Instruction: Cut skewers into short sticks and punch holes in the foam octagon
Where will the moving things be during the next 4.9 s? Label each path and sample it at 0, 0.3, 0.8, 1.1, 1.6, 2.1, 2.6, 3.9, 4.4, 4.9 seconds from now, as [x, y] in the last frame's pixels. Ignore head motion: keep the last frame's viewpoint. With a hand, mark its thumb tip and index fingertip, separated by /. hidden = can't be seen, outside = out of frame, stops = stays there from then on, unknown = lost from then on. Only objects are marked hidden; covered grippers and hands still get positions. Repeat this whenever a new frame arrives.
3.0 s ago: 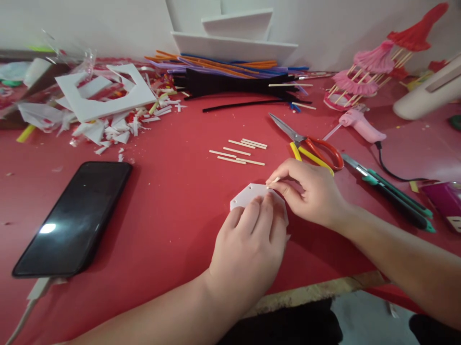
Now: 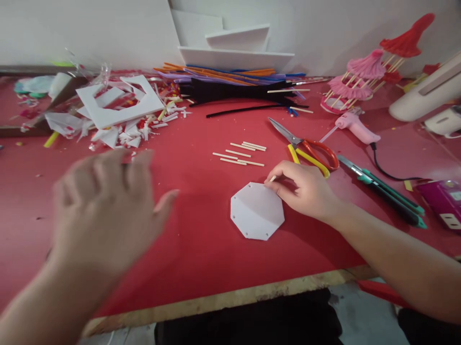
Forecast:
white foam octagon: [257, 211] [247, 200] [247, 202] [247, 201] [247, 201] [247, 201] [246, 201] [246, 202] [256, 202] [257, 205]
short wooden stick: [272, 180] [269, 181] [279, 176] [274, 180] [272, 190] [272, 191] [272, 192] [274, 191] [291, 165] [276, 171]
right hand: [268, 184]/[271, 185] [267, 185]/[267, 186] [276, 180]/[273, 176] [276, 182]/[270, 172] [274, 191]/[270, 190] [275, 191]/[272, 194] [276, 193]/[272, 194] [272, 192]/[270, 191] [291, 169]/[286, 156] [277, 173]/[275, 163]

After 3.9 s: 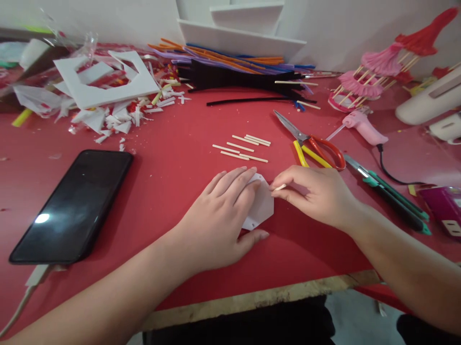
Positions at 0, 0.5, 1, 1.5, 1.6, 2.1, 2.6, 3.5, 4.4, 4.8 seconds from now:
white foam octagon: [249, 200] [259, 201] stops
short wooden stick: [278, 189] [303, 161] [283, 167] [278, 172] stops
left hand: [265, 234]/[263, 185] [262, 216]/[256, 185] [262, 216]/[261, 192] stops
right hand: [277, 191]/[274, 189] [301, 166]/[297, 152] [284, 170]/[282, 159] [281, 174]/[273, 169] [280, 175]/[272, 170] [282, 170]/[272, 171] [279, 174]/[270, 174] [280, 173]/[272, 177] [277, 175]/[269, 177] [276, 176]/[269, 177]

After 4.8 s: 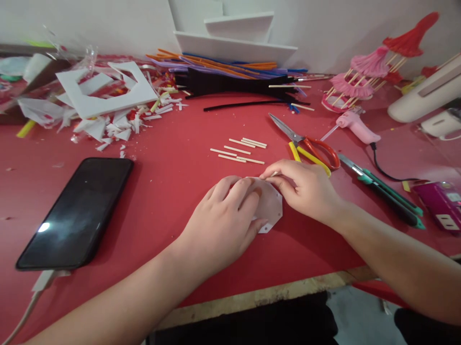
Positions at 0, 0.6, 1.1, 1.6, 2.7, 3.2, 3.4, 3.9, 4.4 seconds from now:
white foam octagon: [256, 205] [254, 200] [222, 111] [215, 112] stops
short wooden stick: [271, 175] [307, 148] [301, 150] [276, 173] [270, 193] [270, 193] [270, 193] [270, 193] [269, 202]
green and black utility knife: [382, 191] [382, 191] [382, 191] [382, 191] [382, 191] [382, 191] [382, 191] [395, 195] [314, 165]
left hand: [259, 219]/[257, 194] [264, 222]/[255, 181] [241, 127]/[219, 95] [170, 126]/[157, 103] [119, 164]/[111, 137] [116, 160]/[116, 139] [115, 161]/[123, 143] [199, 190]/[202, 167] [263, 201]/[262, 204]
right hand: [272, 177]/[265, 178] [304, 150]/[305, 149] [296, 150]/[295, 152] [268, 181]/[265, 166] [262, 182]/[255, 171] [291, 165]/[284, 154] [343, 165]/[346, 153] [371, 191]/[383, 188] [303, 167]/[309, 162]

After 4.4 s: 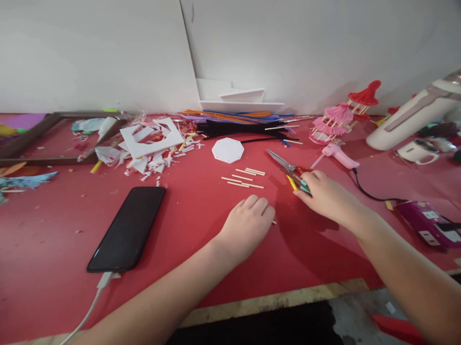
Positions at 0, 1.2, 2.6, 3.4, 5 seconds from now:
short wooden stick: [271, 219] [256, 207] [249, 200] [249, 197] [255, 204]
green and black utility knife: [307, 188] [273, 211] [293, 203] [316, 188] [295, 201]
pink hot glue gun: [339, 156] [339, 156] [339, 156] [339, 156] [340, 166]
left hand: [266, 219]/[265, 221] [257, 212]/[258, 213] [250, 201]/[254, 207] [251, 199]/[254, 205] [257, 204]/[259, 213]
right hand: [299, 190]/[303, 185] [268, 222]/[264, 209] [287, 201]/[284, 199] [309, 188]/[314, 186] [362, 174]/[351, 165]

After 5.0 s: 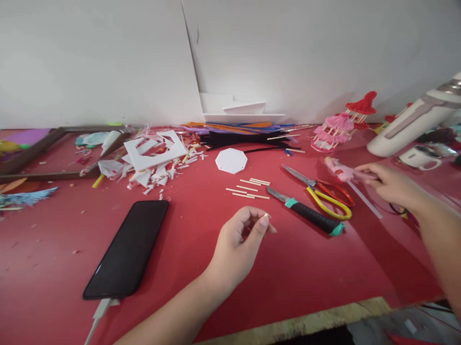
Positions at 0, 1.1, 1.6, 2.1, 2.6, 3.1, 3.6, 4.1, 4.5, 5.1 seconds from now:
short wooden stick: [264, 217] [264, 218] [263, 219] [266, 219] [265, 219] [263, 216] [263, 216] [269, 222] [272, 224] [274, 224]
green and black utility knife: [306, 212] [306, 212] [306, 212] [306, 212] [306, 212] [306, 212] [298, 197] [292, 229] stops
pink miniature pagoda: [333, 132] hidden [316, 123] [313, 123] stops
left hand: [267, 216]/[269, 226] [267, 218]/[269, 227] [266, 219]/[268, 229] [268, 218]/[270, 229] [266, 217]/[268, 227] [264, 216]/[267, 225] [263, 217]/[266, 223] [262, 227]/[270, 225] [263, 233]/[272, 226] [262, 233]/[273, 227]

